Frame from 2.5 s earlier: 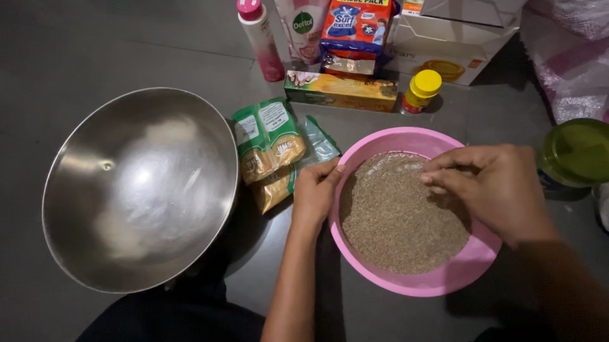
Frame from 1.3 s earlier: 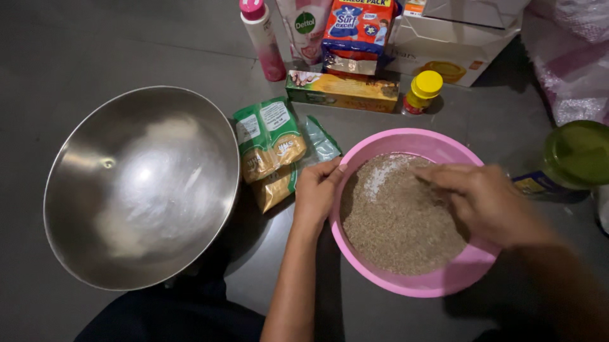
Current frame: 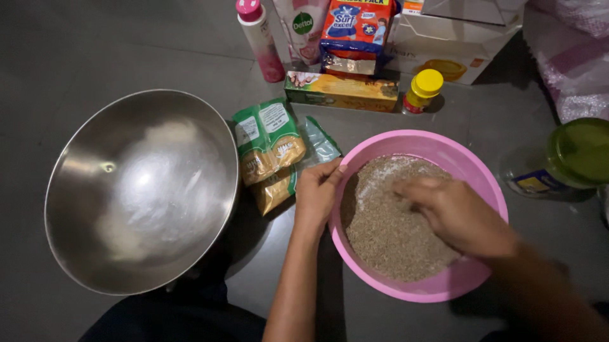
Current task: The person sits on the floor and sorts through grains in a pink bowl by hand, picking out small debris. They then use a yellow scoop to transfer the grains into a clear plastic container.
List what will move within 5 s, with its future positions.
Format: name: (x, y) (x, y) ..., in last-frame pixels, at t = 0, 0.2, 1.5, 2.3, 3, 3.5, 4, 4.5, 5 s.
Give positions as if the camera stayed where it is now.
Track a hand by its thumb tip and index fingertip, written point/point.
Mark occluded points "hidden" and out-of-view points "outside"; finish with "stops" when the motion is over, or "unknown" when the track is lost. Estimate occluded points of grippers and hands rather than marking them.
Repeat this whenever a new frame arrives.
pink plastic sieve bowl of grains: (418, 216) (416, 214) (412, 216) (414, 212) (374, 185) (395, 186) (414, 183) (399, 183) (401, 188)
green and gold packet with white labels: (266, 140) (266, 140) (266, 140) (266, 140) (267, 124) (246, 105) stops
green and gold packet with clear top: (292, 170) (292, 170) (292, 170) (292, 170) (256, 163) (276, 156) stops
left hand: (345, 166)/(345, 158) (343, 166)/(344, 159) (340, 166)/(344, 161) (324, 162)/(329, 169) (272, 139)/(298, 145) (300, 147)/(318, 153) (311, 151)/(326, 158) (299, 147)/(315, 155) (313, 147)/(326, 150)
right hand: (413, 206)/(387, 187) (404, 196)/(395, 175) (419, 231)/(404, 222) (470, 193)/(465, 165) (470, 188)/(460, 182) (483, 167)/(472, 174) (508, 167)/(495, 163) (491, 169)/(475, 169) (481, 175)/(474, 174)

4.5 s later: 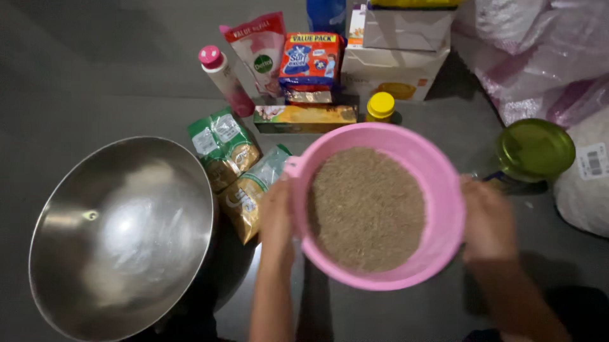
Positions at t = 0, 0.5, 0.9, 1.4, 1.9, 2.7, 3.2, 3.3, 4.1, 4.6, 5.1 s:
pink plastic sieve bowl of grains: (379, 206) (381, 211) (364, 206) (399, 203) (389, 202) (398, 210) (399, 199) (395, 210) (402, 195) (394, 209) (392, 210)
left hand: (282, 180)/(299, 186) (296, 179)/(309, 180) (276, 178)/(291, 176) (311, 186)/(318, 178) (298, 178)/(310, 172) (304, 192)/(311, 180) (303, 190)/(309, 178) (307, 192)/(316, 182) (302, 193)/(304, 181) (304, 199)/(305, 188) (303, 197)/(307, 188)
right hand: (461, 186)/(448, 187) (454, 193)/(448, 192) (452, 199)/(447, 195) (471, 184)/(458, 183) (473, 185)/(463, 179) (493, 182)/(478, 171) (501, 184)/(489, 173) (485, 185)/(470, 178) (503, 189)/(494, 177) (482, 194)/(473, 186) (480, 190)/(466, 185)

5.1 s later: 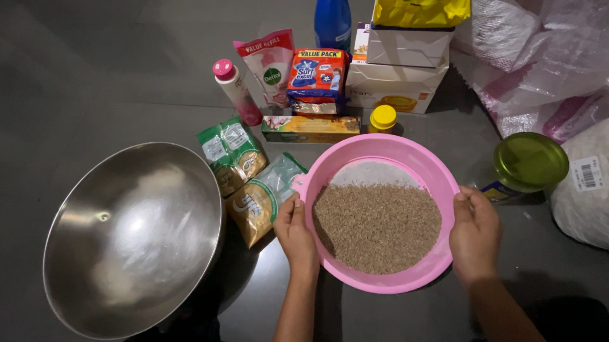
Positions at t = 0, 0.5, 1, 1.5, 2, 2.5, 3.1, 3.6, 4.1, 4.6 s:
pink plastic sieve bowl of grains: (382, 213) (378, 211) (378, 207) (378, 221) (379, 226) (384, 232) (390, 236) stops
left hand: (298, 201)/(302, 192) (295, 203)/(299, 195) (295, 203)/(297, 193) (301, 202)/(299, 198) (296, 198)/(308, 212) (304, 198)/(308, 211) (312, 201)/(315, 210) (313, 199)/(315, 217) stops
right hand: (461, 193)/(449, 189) (456, 197)/(447, 192) (463, 193)/(451, 189) (453, 203)/(448, 202) (368, 227)/(389, 197) (388, 240)/(372, 231) (342, 222)/(339, 191) (382, 213)/(369, 206) (377, 204)/(379, 190) (367, 262)/(359, 252)

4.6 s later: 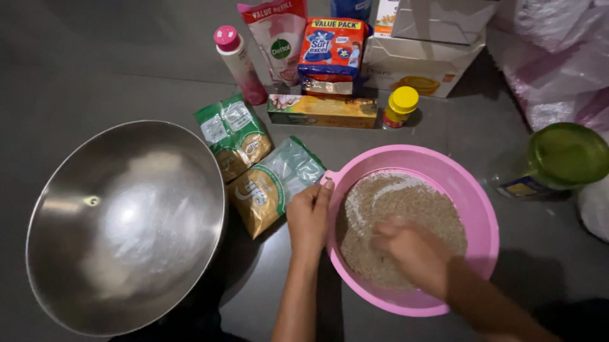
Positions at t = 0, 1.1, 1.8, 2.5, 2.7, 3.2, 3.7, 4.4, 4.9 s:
right hand: (382, 254)/(373, 243) (415, 279)/(415, 220) (384, 280)/(369, 225) (426, 217)/(407, 187) (444, 239)/(432, 188) (411, 256)/(407, 218) (420, 235)/(401, 200) (468, 221)/(460, 207) (459, 257)/(439, 253)

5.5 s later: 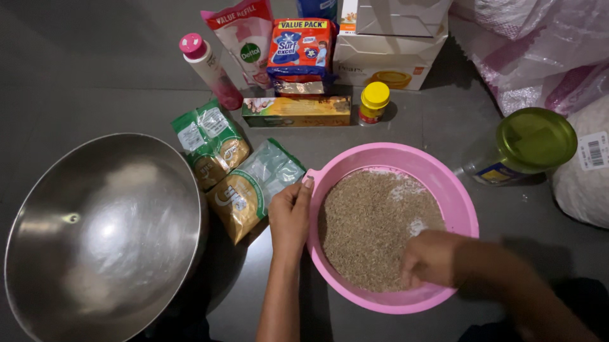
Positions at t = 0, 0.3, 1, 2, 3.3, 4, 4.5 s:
right hand: (416, 275)/(414, 283) (374, 253)/(361, 258) (349, 216)/(339, 193) (367, 270)/(344, 256) (363, 263)/(354, 260) (405, 285)/(380, 287) (401, 242)/(391, 229)

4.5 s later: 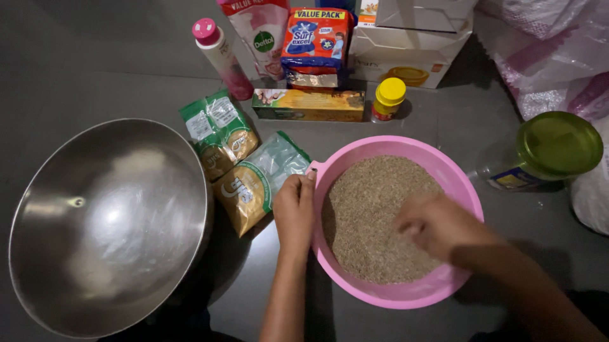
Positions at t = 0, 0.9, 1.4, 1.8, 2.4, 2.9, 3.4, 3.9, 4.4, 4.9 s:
pink plastic sieve bowl of grains: (397, 221) (379, 206) (406, 209) (405, 200) (405, 193) (397, 210) (381, 208) (303, 235) (382, 207) (402, 206)
left hand: (310, 173)/(308, 190) (276, 169)/(297, 173) (303, 176)/(314, 174) (288, 188)/(293, 172) (292, 187)/(297, 172) (305, 193)/(309, 180) (283, 177)/(300, 178) (203, 172)/(231, 183) (264, 164)/(298, 170) (306, 170)/(322, 180)
right hand: (407, 244)/(396, 231) (466, 192)/(459, 185) (487, 185)/(468, 187) (510, 192)/(496, 174) (515, 197)/(497, 180) (494, 192)/(478, 181) (472, 182)/(455, 178) (364, 243)/(372, 219) (461, 199)/(459, 183) (469, 188)/(466, 172)

